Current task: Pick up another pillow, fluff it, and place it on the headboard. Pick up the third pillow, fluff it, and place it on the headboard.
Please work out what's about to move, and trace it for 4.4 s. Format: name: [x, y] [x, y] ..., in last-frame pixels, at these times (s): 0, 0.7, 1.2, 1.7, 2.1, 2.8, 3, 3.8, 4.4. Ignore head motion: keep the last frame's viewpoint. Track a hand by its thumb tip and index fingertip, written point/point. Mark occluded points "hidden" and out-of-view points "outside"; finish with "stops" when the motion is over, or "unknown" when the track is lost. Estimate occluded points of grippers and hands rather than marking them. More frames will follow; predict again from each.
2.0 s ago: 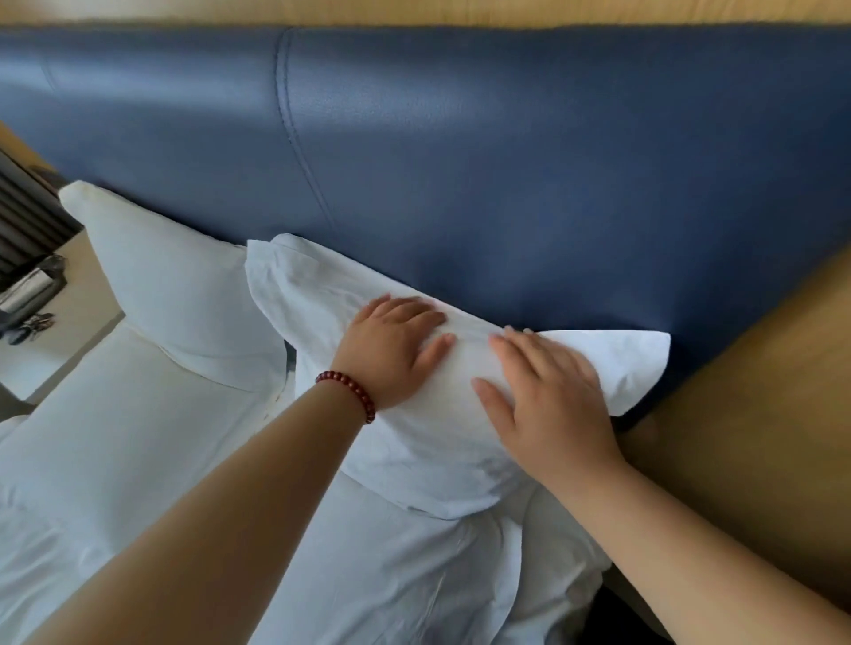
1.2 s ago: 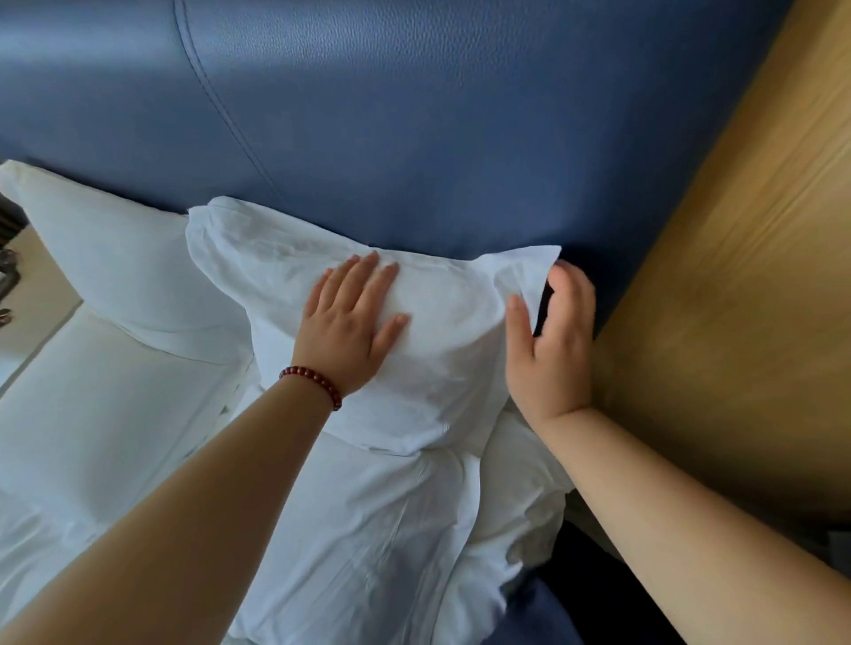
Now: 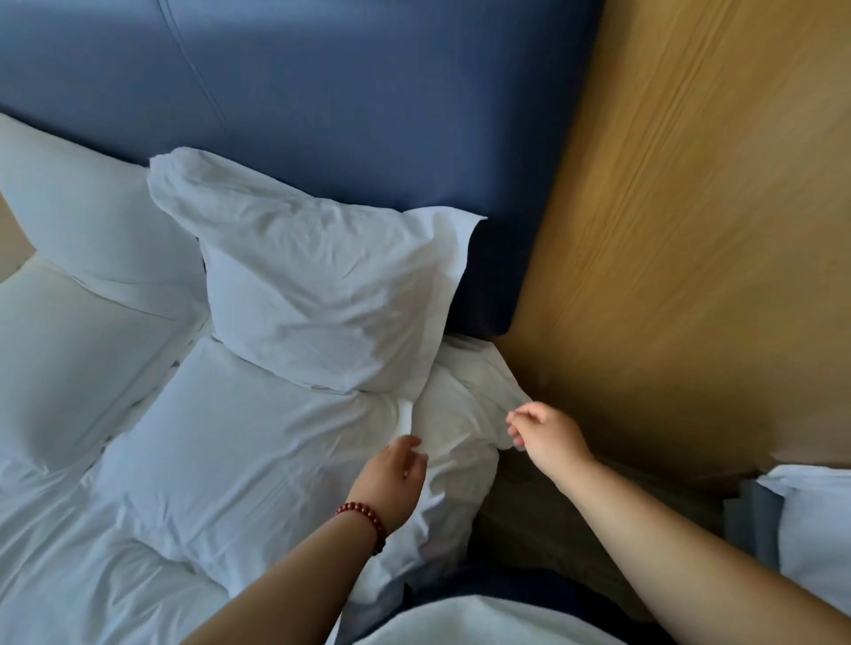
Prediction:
left hand: [423, 451]/[422, 437] [647, 600]/[653, 620] outside outside unknown
right hand: [510, 414]/[505, 428] outside outside outside unknown

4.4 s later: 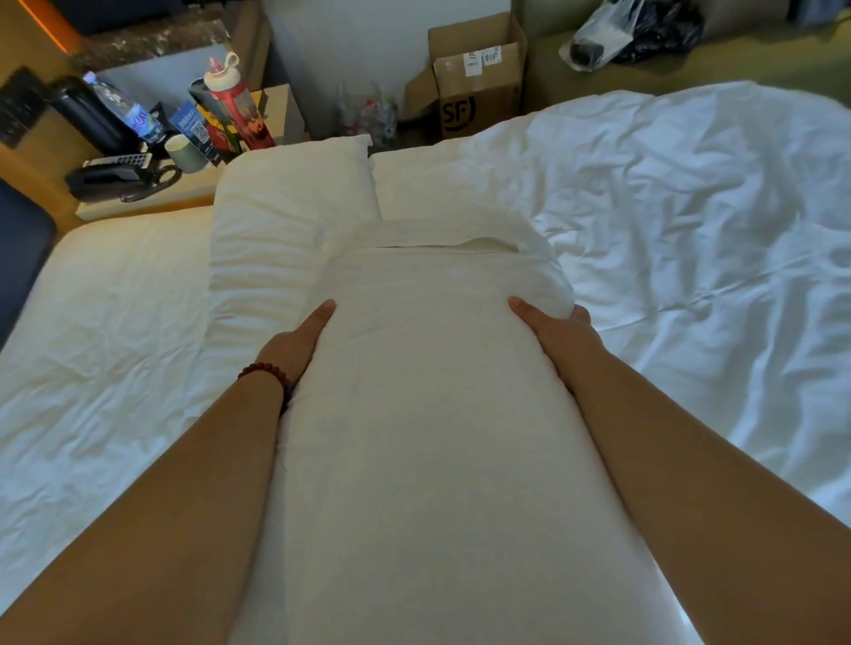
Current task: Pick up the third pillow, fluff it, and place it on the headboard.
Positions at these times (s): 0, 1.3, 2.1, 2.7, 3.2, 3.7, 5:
white pillow: [439, 432] outside outside outside outside [52, 465] [169, 432]

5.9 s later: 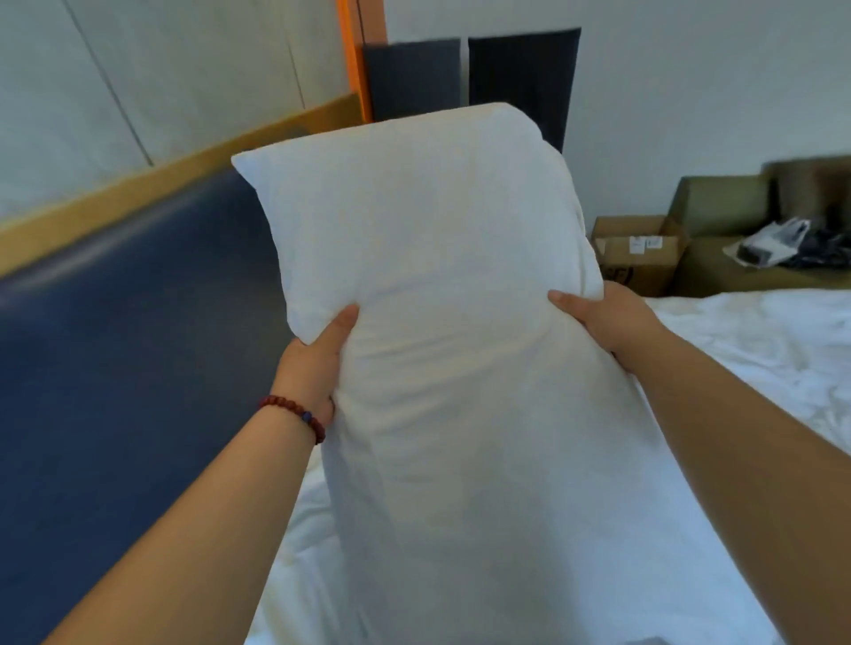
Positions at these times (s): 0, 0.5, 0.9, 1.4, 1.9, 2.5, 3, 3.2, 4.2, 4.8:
white pillow: [472, 372] [448, 314] [407, 253] [371, 299] [369, 333] [372, 322] [379, 326] [382, 326] [404, 339] [404, 345]
left hand: [355, 306]/[349, 315] [349, 300]/[324, 299] [364, 262]/[338, 279] [367, 316]/[330, 341] [362, 365]/[342, 373] [401, 352]/[404, 359] [411, 334]/[408, 320] [409, 331]/[407, 320] [438, 347]/[430, 330] [437, 351]/[429, 336]
right hand: [552, 283]/[572, 286] [514, 222]/[530, 215] [457, 199]/[468, 194] [402, 290]/[404, 278] [391, 322]/[392, 311] [417, 336]/[423, 327] [470, 339]/[485, 365] [471, 326]/[489, 342] [456, 355]/[465, 339] [454, 361]/[461, 346]

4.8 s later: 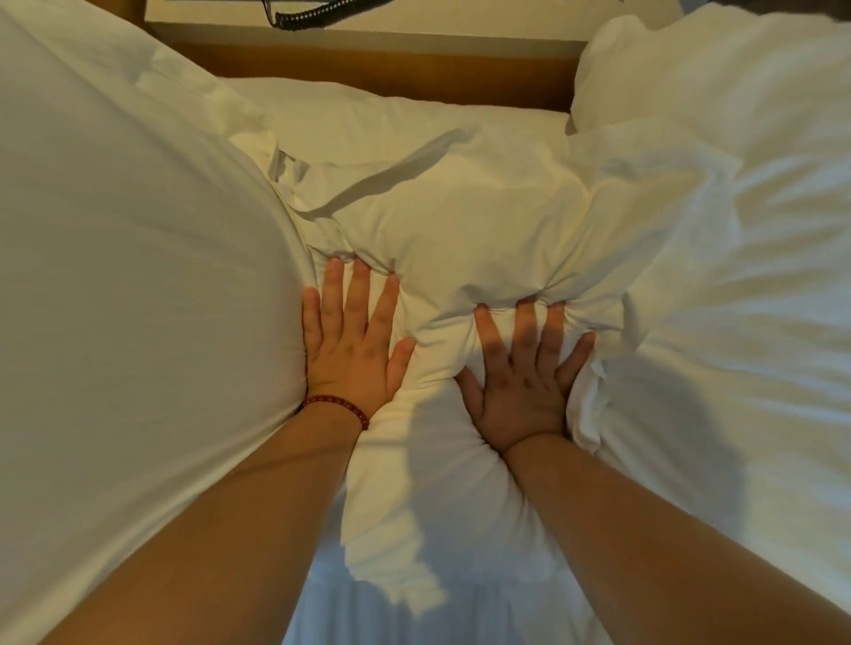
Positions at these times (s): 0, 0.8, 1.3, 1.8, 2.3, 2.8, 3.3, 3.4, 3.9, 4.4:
white pillow: [306, 319] [305, 327] [250, 428] [212, 456] [220, 445] [232, 447] [222, 452] [224, 444] [232, 392] [249, 404]
left hand: [410, 327]/[386, 266] [409, 331]/[383, 265] [331, 502]/[328, 444] outside outside outside outside outside outside/[142, 622] outside
right hand: [460, 358]/[484, 300] [462, 358]/[487, 299] [528, 521]/[551, 455] outside outside/[464, 644] outside/[557, 642] outside outside outside/[333, 624] outside/[281, 639]

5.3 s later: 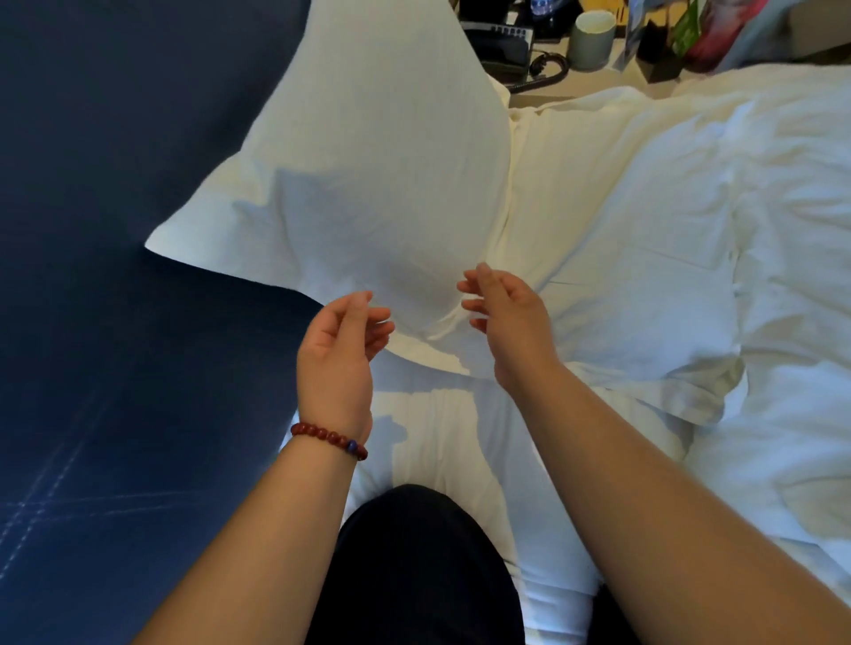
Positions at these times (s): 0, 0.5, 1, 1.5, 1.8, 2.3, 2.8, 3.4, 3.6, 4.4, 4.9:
white pillow: [492, 233] [492, 233] [481, 221] [446, 197] [450, 191] [465, 186] [482, 197] [501, 198] [497, 199] [471, 199] [462, 187]
left hand: [359, 300]/[372, 298] [365, 95]/[317, 65] [415, 77]/[326, 73] [404, 57]/[316, 24] [422, 56]/outside [572, 166]/[556, 134] [577, 179]/[560, 147] [573, 186]/[553, 160] [571, 189]/[552, 161] [529, 94]/[520, 82] [506, 66]/[497, 76]
right hand: [483, 265]/[465, 278] [467, 146]/[463, 149] [466, 145]/[497, 153] [444, 137]/[459, 150] [460, 147]/[474, 147] [619, 195]/[644, 173] [706, 151]/[696, 168] [730, 191]/[715, 209] [685, 232]/[678, 248] [564, 158]/[576, 134] [567, 176]/[579, 150]

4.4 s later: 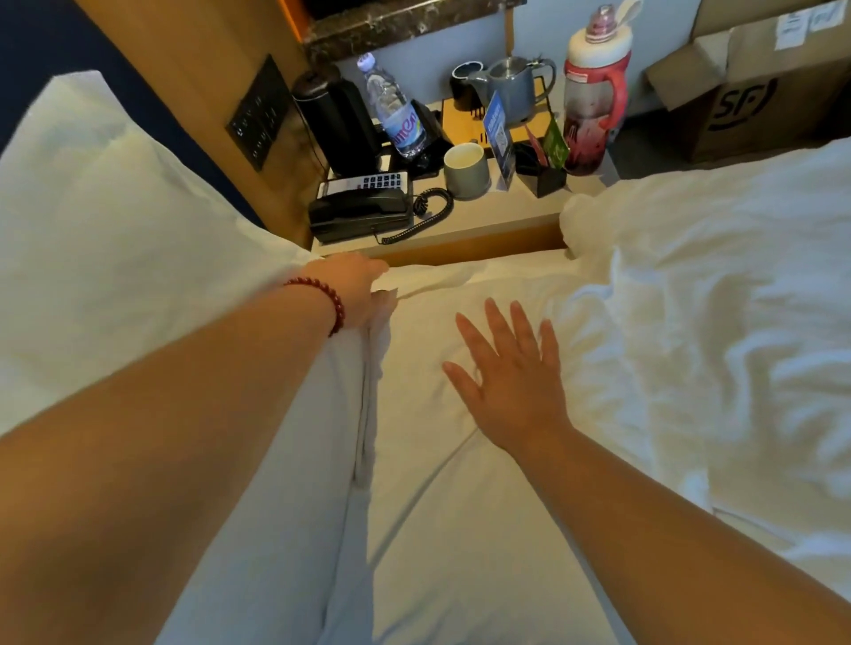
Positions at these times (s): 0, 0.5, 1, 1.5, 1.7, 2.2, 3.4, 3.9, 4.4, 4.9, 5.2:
white pillow: [352, 439] [341, 419] [357, 413] [332, 435] [331, 434] [235, 516] outside outside outside [88, 613] [130, 554]
left hand: [394, 284]/[384, 264] [363, 253]/[358, 262] [398, 282]/[388, 282] [430, 364]/[406, 322] [420, 363]/[403, 326] [131, 503]/[107, 428] outside unknown
right hand: [452, 361]/[463, 315] [468, 366]/[476, 323] [466, 369]/[474, 327] [463, 372]/[473, 331] [464, 378]/[469, 335] [249, 355]/[253, 288] outside outside outside outside/[42, 332] [39, 226]/[83, 215]

